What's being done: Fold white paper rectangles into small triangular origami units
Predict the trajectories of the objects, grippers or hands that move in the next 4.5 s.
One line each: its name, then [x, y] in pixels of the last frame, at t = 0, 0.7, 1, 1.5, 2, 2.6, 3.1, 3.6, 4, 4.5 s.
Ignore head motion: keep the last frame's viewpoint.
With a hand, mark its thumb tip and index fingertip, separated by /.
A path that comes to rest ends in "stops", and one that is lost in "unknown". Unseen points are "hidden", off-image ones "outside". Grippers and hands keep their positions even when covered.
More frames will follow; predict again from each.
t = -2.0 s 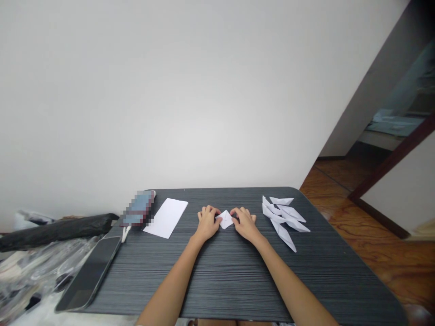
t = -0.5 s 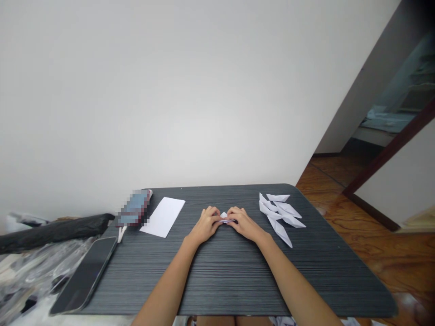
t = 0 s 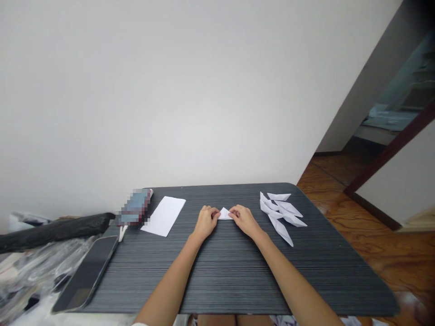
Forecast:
left hand: [220, 213]/[221, 216] [224, 218]/[226, 219] [224, 220]/[226, 224] [222, 215]/[221, 217] [219, 214]/[223, 211] [219, 215]/[220, 213] [218, 215]/[221, 212] [226, 224]/[228, 221] [223, 213]/[225, 216] [224, 214]/[227, 215]
right hand: [230, 214]/[228, 215] [230, 217]/[229, 218] [233, 219]/[232, 225] [233, 216]/[232, 218] [233, 213]/[232, 217] [230, 217]/[232, 220] [230, 218]/[232, 217] [231, 216]/[233, 216] [228, 211]/[230, 214] [225, 209]/[223, 217]

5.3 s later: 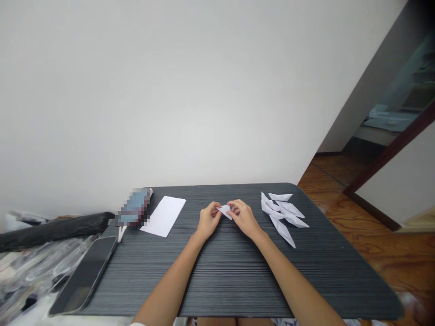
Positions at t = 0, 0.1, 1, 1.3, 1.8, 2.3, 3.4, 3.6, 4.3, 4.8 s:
left hand: [222, 211]/[221, 209] [222, 212]/[221, 210] [222, 216]/[222, 219] [221, 217]/[219, 220] [223, 215]/[220, 214] [218, 214]/[225, 214] [228, 213]/[229, 215] [227, 212]/[228, 215] [225, 208]/[225, 204] [227, 209]/[224, 201]
right hand: [228, 210]/[226, 204] [228, 211]/[227, 207] [230, 213]/[231, 215] [230, 214]/[231, 216] [229, 214]/[229, 215] [231, 215]/[226, 209] [228, 210]/[225, 211] [229, 211]/[226, 212] [230, 207]/[226, 203] [230, 209]/[226, 204]

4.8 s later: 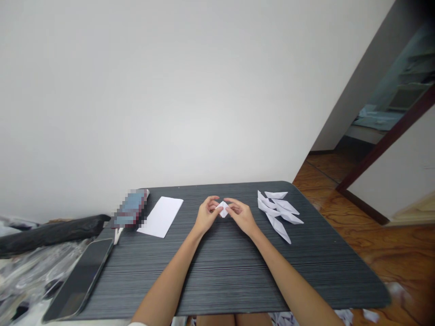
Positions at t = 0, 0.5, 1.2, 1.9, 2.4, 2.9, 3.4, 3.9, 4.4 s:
left hand: [224, 208]/[221, 200] [225, 211]/[226, 212] [217, 206]/[225, 206] [227, 214]/[227, 210] [227, 216]/[226, 204] [226, 209]/[226, 212] [228, 211]/[225, 215] [229, 210]/[227, 217] [226, 212]/[227, 207]
right hand: [227, 208]/[223, 203] [226, 211]/[226, 210] [233, 208]/[229, 208] [231, 216]/[229, 219] [229, 214]/[228, 203] [227, 210]/[226, 215] [227, 207]/[226, 212] [227, 207]/[227, 213] [227, 208]/[223, 211]

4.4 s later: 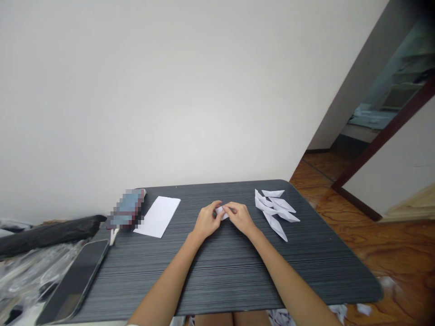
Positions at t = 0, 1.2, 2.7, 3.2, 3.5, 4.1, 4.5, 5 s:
left hand: [223, 212]/[224, 206] [217, 209]/[223, 205] [222, 218]/[223, 219] [224, 220]/[224, 216] [223, 218]/[223, 215] [218, 213]/[220, 212] [216, 209]/[217, 210] [222, 214]/[224, 216]
right hand: [224, 207]/[220, 210] [230, 206]/[226, 207] [229, 221]/[224, 221] [229, 217]/[226, 219] [230, 216]/[224, 216] [232, 211]/[233, 213] [232, 211]/[235, 213] [228, 213]/[226, 215]

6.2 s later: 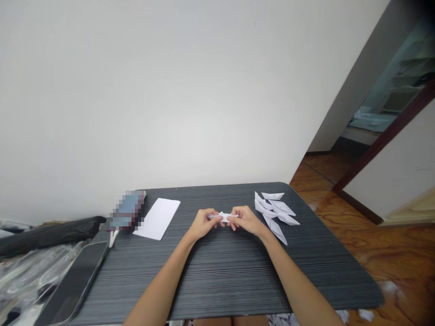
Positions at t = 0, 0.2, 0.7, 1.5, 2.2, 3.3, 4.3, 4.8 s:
folded white paper boat: [224, 217] [224, 217] [222, 219] [222, 221] [219, 217] [249, 209] [263, 216] [263, 216]
left hand: [222, 217]/[221, 221] [224, 217]/[219, 221] [221, 216]/[220, 210] [217, 216]/[220, 208] [214, 216]/[220, 215] [168, 205]/[169, 200] [163, 224]/[167, 210] [155, 245]/[159, 231]
right hand: [227, 219]/[232, 221] [227, 216]/[233, 218] [225, 221]/[223, 219] [228, 217]/[228, 225] [228, 219]/[220, 216] [258, 204]/[253, 203] [228, 220]/[222, 221] [235, 216]/[230, 217]

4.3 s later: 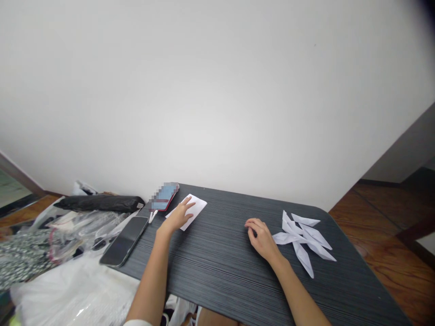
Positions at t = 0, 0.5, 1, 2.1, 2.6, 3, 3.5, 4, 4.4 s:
white rectangular paper sheet: [187, 212] [187, 212] [183, 212] [192, 206] [247, 224] [243, 230] stops
left hand: [192, 214]/[197, 203] [184, 230]/[188, 220] [186, 231]/[186, 221] [187, 203]/[190, 202] [239, 202]/[237, 207] [243, 212]/[242, 214] [243, 215]/[245, 215] [245, 216]/[245, 212] [245, 215]/[248, 214]
right hand: [252, 228]/[245, 228] [259, 227]/[253, 226] [266, 225]/[259, 223] [259, 222]/[253, 220] [261, 215]/[252, 214] [252, 216]/[247, 210] [254, 220]/[253, 215] [257, 218]/[257, 219] [256, 218]/[257, 220]

